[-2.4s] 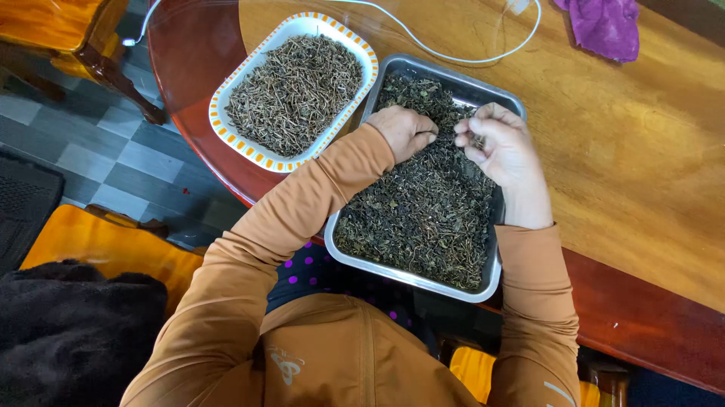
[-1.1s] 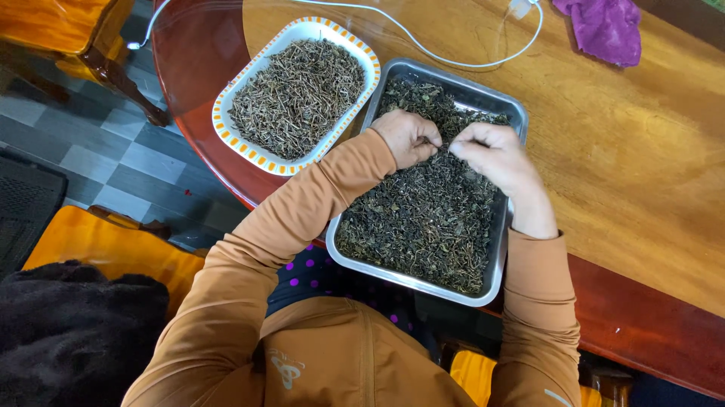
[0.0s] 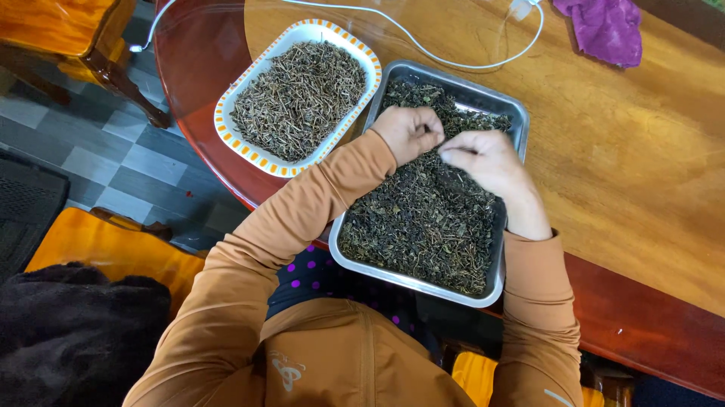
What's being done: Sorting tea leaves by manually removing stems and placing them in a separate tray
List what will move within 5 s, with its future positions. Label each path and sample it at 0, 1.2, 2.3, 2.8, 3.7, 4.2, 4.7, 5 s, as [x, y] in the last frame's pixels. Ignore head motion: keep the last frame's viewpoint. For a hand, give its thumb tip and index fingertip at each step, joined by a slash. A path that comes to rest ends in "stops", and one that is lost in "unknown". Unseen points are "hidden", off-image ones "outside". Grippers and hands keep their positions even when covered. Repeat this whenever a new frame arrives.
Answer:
small bunch of tea stems: hidden hidden [492, 161] [485, 154] [492, 160] [496, 163] [495, 127] [354, 80]
left hand: [443, 129]/[445, 131] [438, 132]/[441, 126] [435, 156]/[443, 151] [417, 164]/[418, 162] [437, 135]/[433, 134] [435, 119]/[432, 128] [447, 133]/[427, 143] [442, 146]/[443, 147]
right hand: [443, 152]/[441, 150] [456, 172]/[456, 174] [474, 141]/[472, 139] [474, 134]/[464, 131] [450, 168]/[450, 164] [478, 145]/[476, 143] [479, 105]/[485, 112] [344, 56]/[341, 51]

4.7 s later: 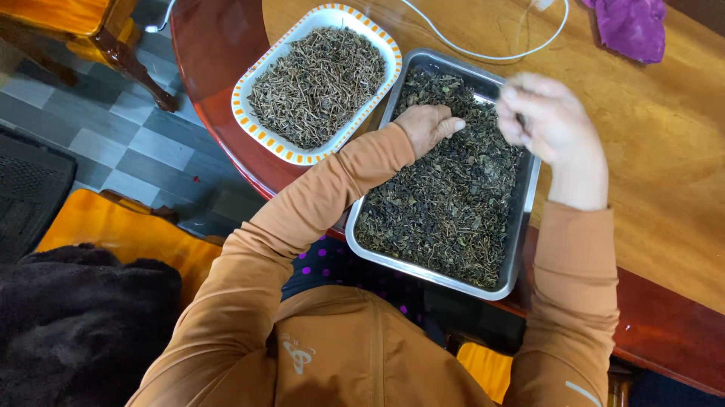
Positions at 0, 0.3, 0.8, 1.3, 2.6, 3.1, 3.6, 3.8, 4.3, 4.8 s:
small bunch of tea stems: [518, 118] [376, 65] hidden hidden hidden hidden hidden hidden hidden hidden
left hand: [464, 124]/[443, 134] [457, 137]/[458, 138] [456, 131]/[455, 134] [448, 92]/[449, 93] [432, 127]/[426, 117] [444, 108]/[441, 111] [454, 119]/[454, 115] [470, 124]/[469, 118] [476, 131]/[477, 131] [479, 84]/[479, 89]
right hand: [502, 95]/[508, 103] [368, 40]/[364, 35] [499, 76]/[492, 72] [496, 119]/[490, 114] [502, 111]/[498, 120] [535, 102]/[539, 109] [481, 136]/[481, 124] [506, 119]/[509, 113] [522, 109]/[518, 105] [481, 132]/[480, 117]

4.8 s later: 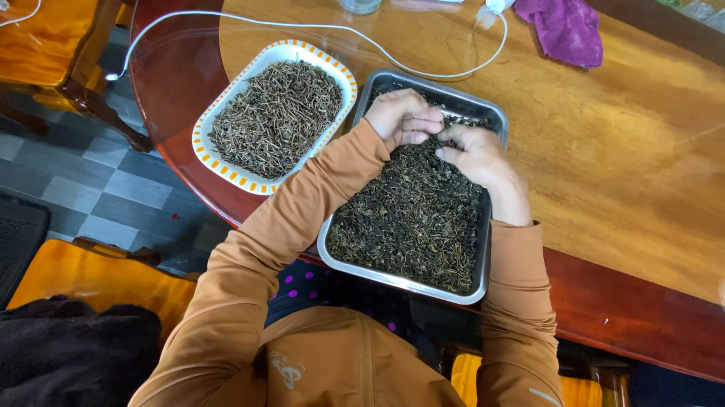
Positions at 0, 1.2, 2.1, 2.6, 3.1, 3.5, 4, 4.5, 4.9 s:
small bunch of tea stems: hidden [494, 144] [480, 142] [472, 141] [452, 124] hidden hidden hidden hidden
small bunch of tea stems: [403, 124] hidden [407, 123] [364, 104] [268, 76] hidden hidden hidden hidden
left hand: [428, 105]/[429, 110] [418, 173]/[418, 167] [418, 128]/[425, 119] [399, 105]/[404, 97] [298, 62]/[304, 55] [272, 60]/[288, 58] unknown
right hand: [439, 148]/[436, 135] [490, 125]/[487, 118] [459, 126]/[459, 122] [460, 126]/[455, 123] [448, 97]/[437, 101] [320, 92]/[305, 27] [248, 231]/[262, 224] [288, 315]/[296, 317] [420, 147]/[421, 141]

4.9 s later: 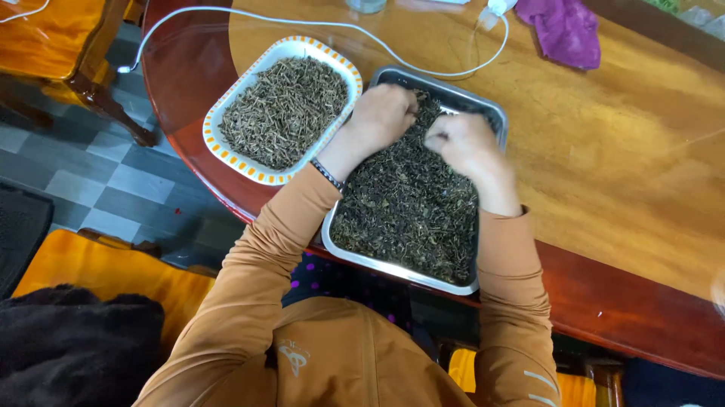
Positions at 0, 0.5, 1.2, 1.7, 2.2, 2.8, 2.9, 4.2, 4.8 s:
left hand: [412, 118]/[412, 115] [407, 138]/[402, 132] [420, 117]/[418, 117] [417, 127]/[419, 124] [423, 143]/[421, 142] [432, 116]/[432, 119] [432, 111]/[432, 111] [426, 103]/[426, 106] [427, 107]/[430, 101]
right hand: [426, 141]/[427, 135] [422, 144]/[422, 137] [440, 136]/[440, 130] [433, 138]/[434, 135] [460, 113]/[458, 123] [456, 130]/[459, 124] [449, 136]/[449, 130] [429, 144]/[420, 137] [439, 155]/[437, 156]

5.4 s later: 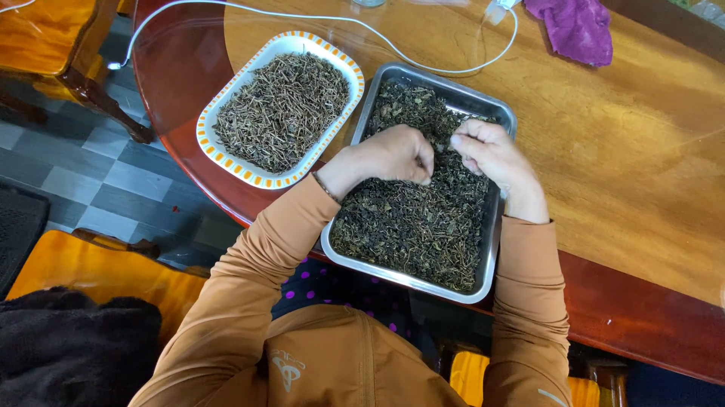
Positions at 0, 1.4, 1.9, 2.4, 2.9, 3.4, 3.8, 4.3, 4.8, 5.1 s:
left hand: [431, 178]/[435, 173] [419, 105]/[418, 97] [402, 77]/[400, 82] [384, 66]/[387, 71] [401, 73]/[404, 74] [416, 90]/[418, 94] [435, 149]/[429, 137] [432, 102]/[424, 110] [427, 115]/[429, 114] [415, 151]/[416, 148]
right hand: [452, 138]/[451, 145] [464, 123]/[457, 119] [418, 112]/[422, 120] [374, 152]/[388, 124] [396, 167]/[399, 146] [443, 140]/[451, 149] [452, 145]/[451, 140] [434, 151]/[428, 144] [446, 136]/[444, 135] [433, 157]/[428, 148]

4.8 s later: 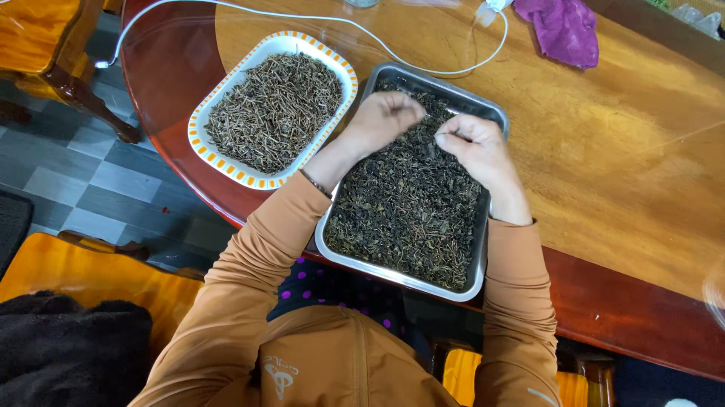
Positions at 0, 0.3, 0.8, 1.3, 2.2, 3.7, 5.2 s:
left hand: [420, 116]/[422, 114] [408, 152]/[409, 148] [415, 127]/[417, 131] [413, 95]/[413, 100] [439, 129]/[436, 123] [425, 90]/[422, 101] [421, 149]/[416, 148]
right hand: [439, 137]/[437, 135] [426, 157]/[421, 149] [432, 151]/[424, 146] [419, 155]/[415, 154] [442, 133]/[442, 135] [445, 129]/[445, 127] [458, 134]/[460, 126]

